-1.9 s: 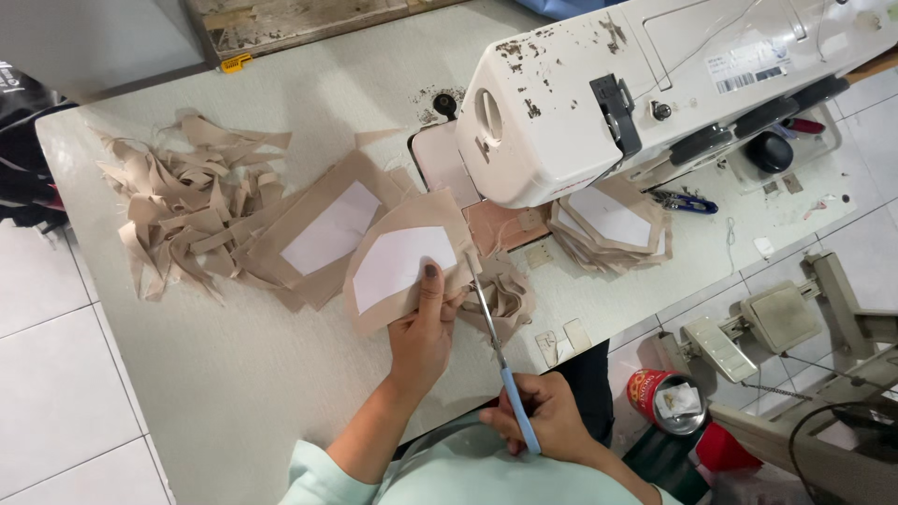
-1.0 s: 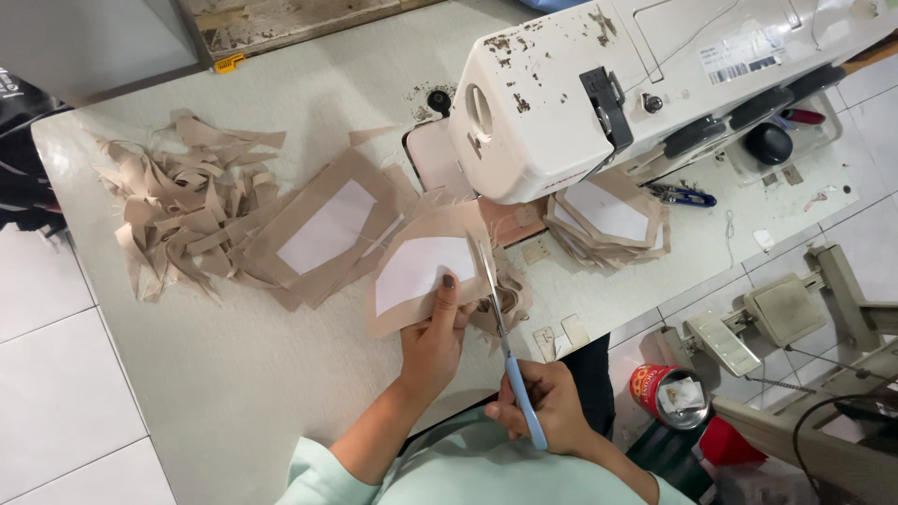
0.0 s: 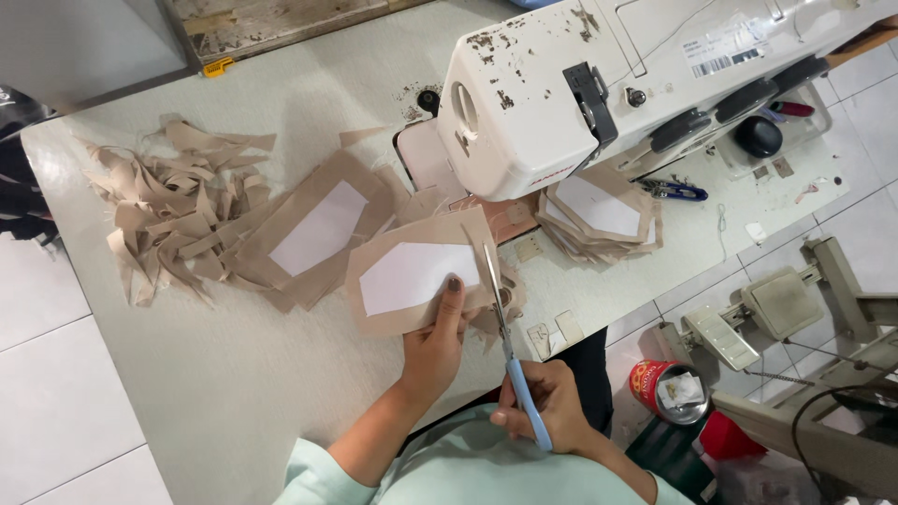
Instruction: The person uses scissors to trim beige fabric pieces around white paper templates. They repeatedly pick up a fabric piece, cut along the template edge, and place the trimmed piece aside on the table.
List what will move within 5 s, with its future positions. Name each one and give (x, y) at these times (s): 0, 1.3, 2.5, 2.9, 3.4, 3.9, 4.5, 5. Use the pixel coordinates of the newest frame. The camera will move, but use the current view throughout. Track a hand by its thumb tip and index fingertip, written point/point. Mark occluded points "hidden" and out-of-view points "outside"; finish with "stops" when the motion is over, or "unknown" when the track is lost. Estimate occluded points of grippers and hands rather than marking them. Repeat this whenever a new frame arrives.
beige fabric piece with white template: (420, 274) (420, 276) (434, 277) (417, 265) (429, 256) stops
left hand: (456, 295)/(454, 334) (459, 295)/(457, 281) (467, 300)/(470, 282) (418, 277)/(408, 249) (451, 280)/(444, 241) (458, 289)/(463, 265) (455, 290)/(457, 257) (450, 289)/(452, 255)
right hand: (493, 419)/(507, 420) (486, 404)/(520, 416) (492, 398)/(525, 408) (488, 410)/(516, 419) (517, 433)/(529, 422) (510, 428)/(527, 423) (512, 434)/(525, 423) (497, 422)/(530, 425)

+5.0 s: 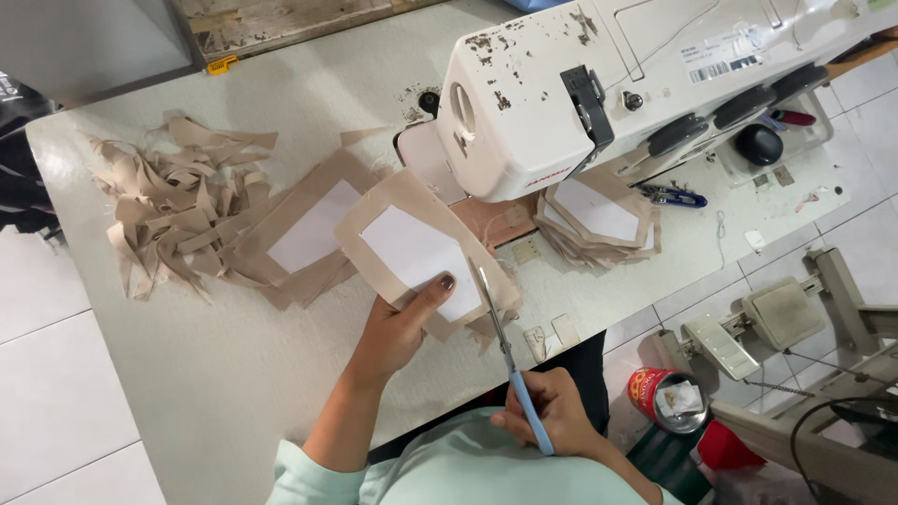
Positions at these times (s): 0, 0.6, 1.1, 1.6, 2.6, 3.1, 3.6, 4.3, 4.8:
blue-handled scissors: (511, 365) (515, 364) (512, 360) (521, 358) (524, 355) (516, 355) (514, 356) (531, 362) (529, 362)
beige fabric piece with white template: (422, 257) (439, 266) (438, 266) (452, 273) (459, 275) (451, 275) (450, 269) (464, 293) (461, 293)
left hand: (446, 290)/(449, 257) (467, 298)/(473, 271) (465, 298)/(470, 268) (481, 307)/(490, 299) (486, 311)/(495, 305) (470, 295)/(473, 306) (454, 281)/(467, 277) (469, 306)/(480, 300) (466, 305)/(476, 301)
right hand: (491, 425)/(524, 429) (497, 428)/(517, 425) (487, 414)/(514, 427) (500, 422)/(519, 418) (498, 412)/(523, 422) (490, 406)/(521, 421) (494, 415)/(518, 425) (518, 429)/(535, 423) (511, 419)/(540, 426)

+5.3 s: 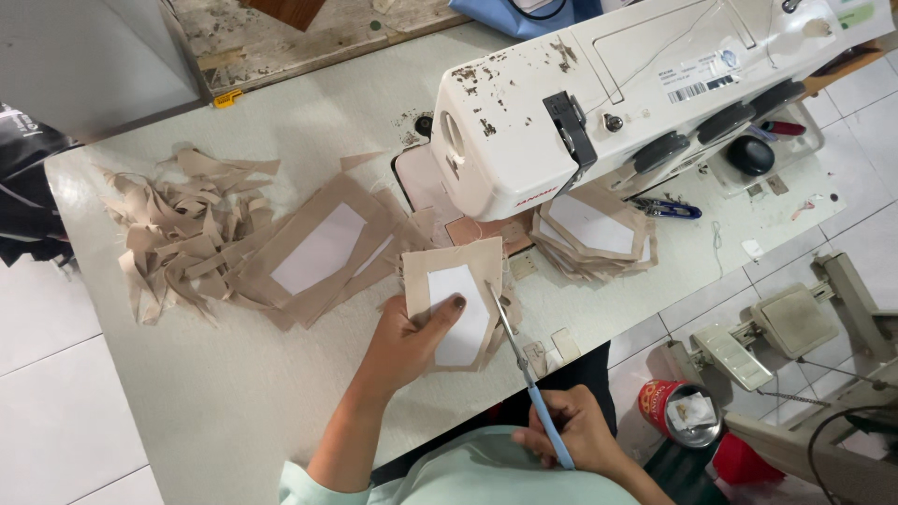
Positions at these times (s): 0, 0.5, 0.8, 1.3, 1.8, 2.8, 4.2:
beige fabric piece with white template: (456, 307) (466, 315) (463, 313) (470, 321) (472, 323) (468, 330) (431, 358)
left hand: (460, 309)/(474, 311) (471, 319)/(480, 330) (467, 318)/(477, 326) (476, 326)/(483, 328) (480, 330)/(488, 331) (481, 331)/(490, 334) (456, 335)/(425, 355)

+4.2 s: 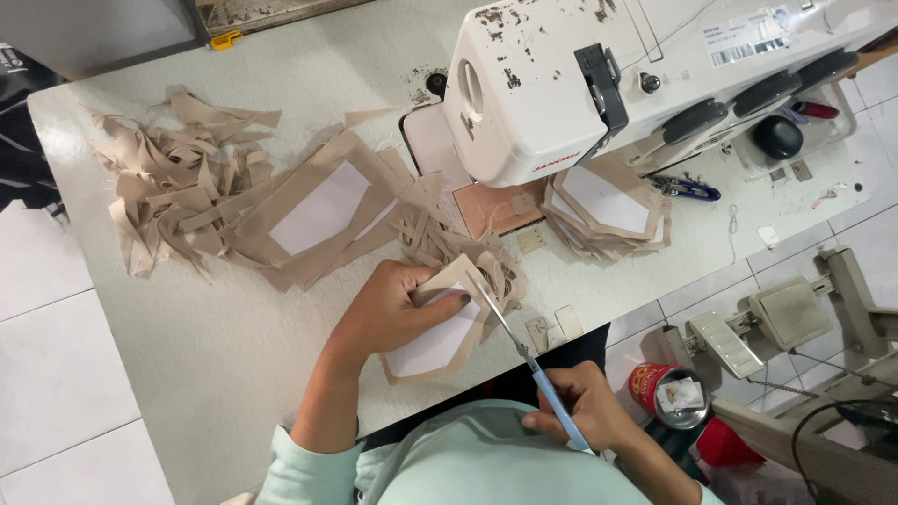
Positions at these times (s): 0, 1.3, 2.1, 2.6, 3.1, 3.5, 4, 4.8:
blue-handled scissors: (530, 362) (528, 363) (525, 358) (525, 359) (522, 360) (523, 360) (524, 357) (700, 331)
beige fabric piece with white template: (434, 327) (437, 330) (438, 333) (439, 341) (436, 340) (436, 342) (435, 350) (624, 201)
left hand: (461, 306)/(428, 324) (468, 307)/(443, 330) (472, 308)/(427, 325) (478, 318)/(477, 332) (473, 315)/(434, 332) (477, 319)/(442, 337) (475, 325)/(423, 330) (638, 229)/(696, 193)
right hand: (523, 427)/(558, 425) (519, 418)/(555, 423) (511, 415)/(549, 420) (511, 417)/(545, 420) (508, 415)/(547, 419) (511, 420)/(545, 419) (506, 410)/(546, 412) (644, 367)/(648, 391)

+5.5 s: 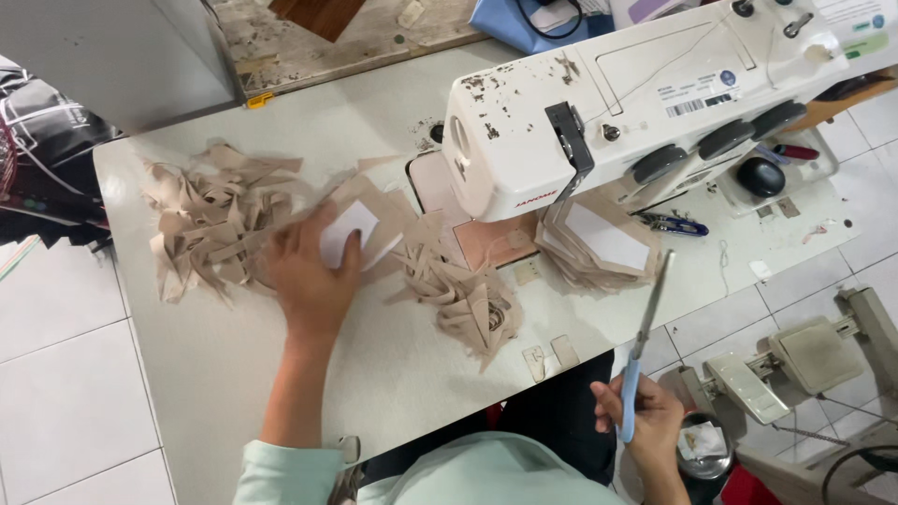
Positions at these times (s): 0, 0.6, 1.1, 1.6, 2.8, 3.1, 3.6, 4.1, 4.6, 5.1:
blue-handled scissors: (636, 353) (541, 370) (547, 375) (512, 380) (481, 356) (490, 354) (488, 364) (495, 367) (496, 361) (506, 362)
beige fabric piece with white template: (337, 238) (330, 242) (306, 230) (363, 250) (373, 253) (398, 260) (396, 262) (408, 267) (416, 273) (427, 288)
left hand: (353, 242)/(334, 215) (302, 245)/(300, 245) (307, 252)/(280, 234) (378, 267)/(383, 241) (405, 269)/(435, 283) (419, 282)/(406, 235) (413, 284)/(397, 247) (422, 290)/(405, 248) (434, 291)/(436, 254) (452, 309)/(464, 283)
right hand: (594, 394)/(605, 404) (531, 428)/(555, 435) (533, 431)/(561, 437) (496, 457)/(513, 441) (461, 430)/(476, 410) (470, 426)/(491, 417) (459, 423)/(491, 430) (470, 430)/(493, 432) (465, 415)/(496, 428) (482, 428)/(504, 430)

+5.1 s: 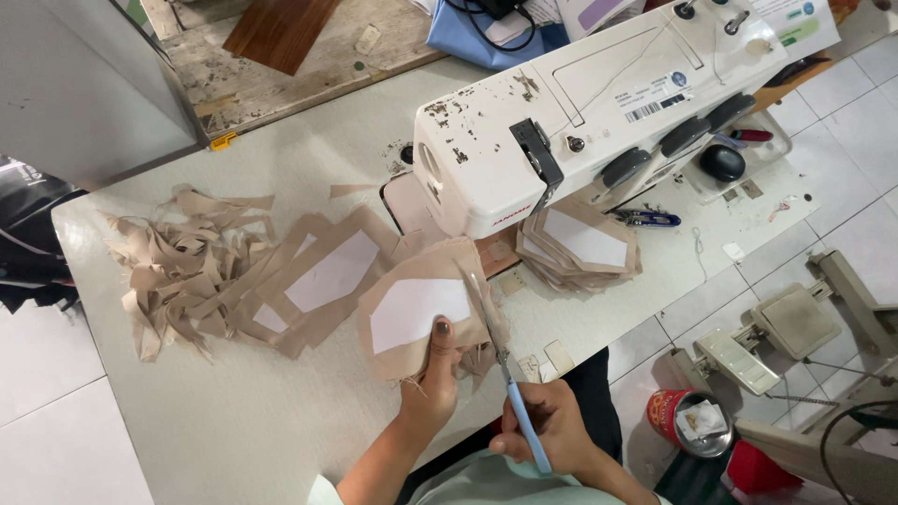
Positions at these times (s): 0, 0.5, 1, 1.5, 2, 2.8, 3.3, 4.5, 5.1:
blue-handled scissors: (507, 376) (504, 375) (500, 386) (504, 375) (515, 400) (527, 396) (527, 400) (525, 395) (525, 390)
beige fabric piece with white template: (420, 311) (415, 314) (390, 298) (409, 315) (397, 297) (423, 307) (421, 310) (416, 310) (426, 313)
left hand: (447, 331)/(456, 303) (445, 332)/(476, 305) (408, 321)/(403, 300) (440, 335)/(453, 342) (418, 317)/(415, 298) (442, 338)/(444, 312) (439, 341)/(446, 320) (438, 341)/(444, 315) (448, 348)/(456, 330)
right hand: (490, 447)/(512, 445) (478, 436)/(516, 448) (479, 453)/(505, 457) (479, 435)/(509, 448) (521, 476)/(524, 460) (527, 474)/(541, 457) (527, 478)/(540, 463) (512, 464)/(546, 460) (509, 456)/(541, 453)

